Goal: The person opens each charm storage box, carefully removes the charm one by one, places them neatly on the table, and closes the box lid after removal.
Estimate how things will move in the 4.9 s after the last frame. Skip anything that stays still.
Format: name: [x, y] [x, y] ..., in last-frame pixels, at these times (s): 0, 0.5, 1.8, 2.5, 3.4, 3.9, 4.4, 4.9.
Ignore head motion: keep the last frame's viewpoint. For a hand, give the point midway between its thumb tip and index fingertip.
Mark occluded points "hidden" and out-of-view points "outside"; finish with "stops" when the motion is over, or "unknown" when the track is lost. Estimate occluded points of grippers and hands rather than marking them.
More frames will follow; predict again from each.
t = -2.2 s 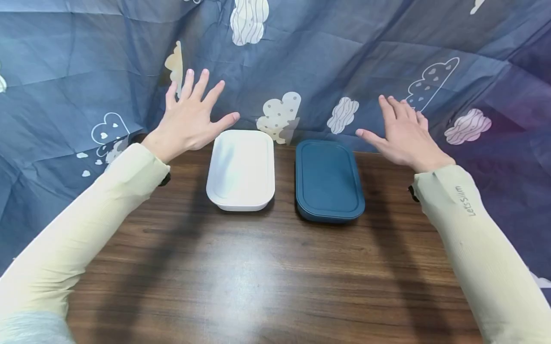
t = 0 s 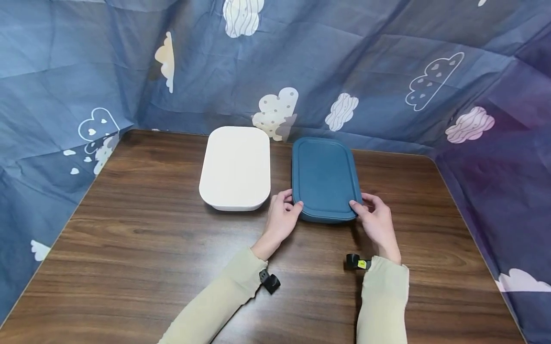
teal box lid: [325, 177] [324, 176] [332, 160] hidden hidden [431, 180] [421, 188] [413, 183]
right hand: [364, 197] [363, 197] [371, 186] unknown

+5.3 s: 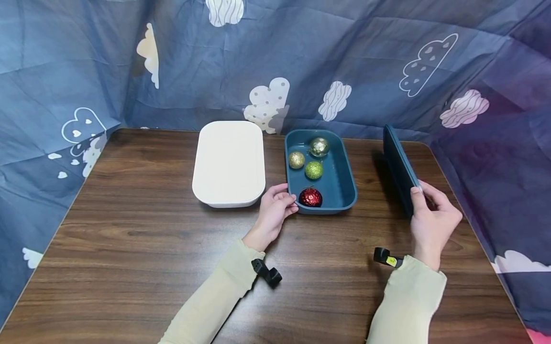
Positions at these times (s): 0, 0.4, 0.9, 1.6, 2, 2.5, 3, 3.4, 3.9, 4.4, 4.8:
teal box lid: [401, 170] [388, 165] [386, 172] [388, 176] [388, 179] [386, 181] [385, 181] stops
right hand: [425, 184] [406, 189] [393, 195] [388, 200] [383, 204] [379, 207] [377, 208] [376, 209] [375, 209] [376, 209] [382, 197]

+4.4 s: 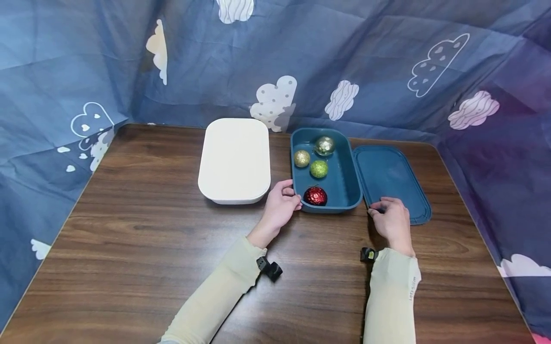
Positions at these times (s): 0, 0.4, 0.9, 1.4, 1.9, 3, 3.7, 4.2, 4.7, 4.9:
white box lid: [235, 159] [235, 159] [235, 159] [235, 159] [235, 159] [235, 159] [234, 155] [235, 152] [231, 152] [225, 150]
left hand: [306, 189] [302, 187] [223, 168] [203, 170] [212, 175] [214, 175] [212, 169] [210, 167] [206, 167] [201, 166]
right hand: [381, 209] [388, 198] [371, 165] [281, 173] [274, 183] [271, 183] [271, 178] [272, 177] stops

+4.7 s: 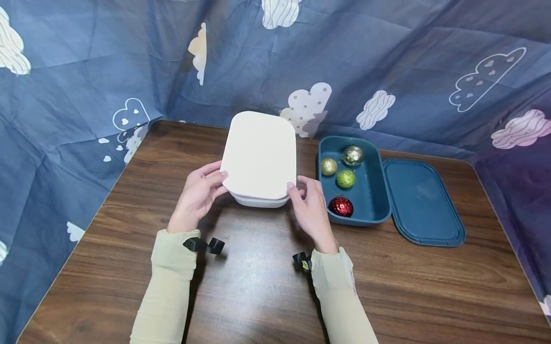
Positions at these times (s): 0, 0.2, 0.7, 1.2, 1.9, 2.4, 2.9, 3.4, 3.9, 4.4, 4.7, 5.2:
white box lid: [260, 155] [254, 153] [246, 149] [229, 144] [187, 139] [163, 142] [159, 148] [178, 145] [191, 155] [189, 160] stops
left hand: [234, 168] [230, 167] [222, 164] [204, 159] [161, 151] [146, 152] [146, 154] [180, 157] [208, 174] [214, 178] [217, 181] [220, 182]

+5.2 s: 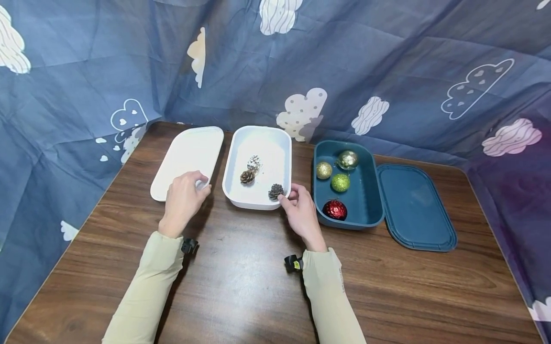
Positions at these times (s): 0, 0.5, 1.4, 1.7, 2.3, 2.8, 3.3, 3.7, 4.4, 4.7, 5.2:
left hand: [217, 183] [218, 187] [220, 189] [221, 190] [221, 191] [220, 184] [221, 178] [226, 177] [258, 176] stops

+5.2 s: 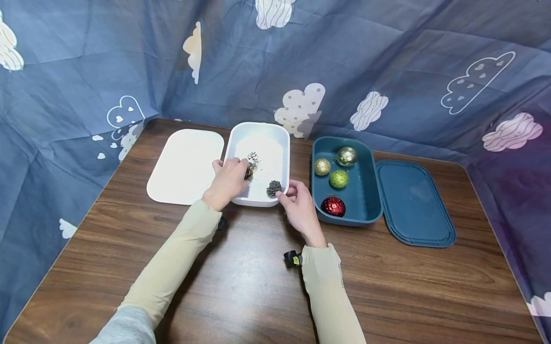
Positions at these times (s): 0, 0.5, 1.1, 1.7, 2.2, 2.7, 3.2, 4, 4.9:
brown pine cone charm: [247, 174] [248, 174] [249, 175] [249, 170] [249, 161] [248, 159] [246, 160] [241, 175] [228, 191]
left hand: [254, 177] [257, 175] [261, 177] [259, 172] [259, 163] [260, 159] [258, 160] [250, 173] [234, 193]

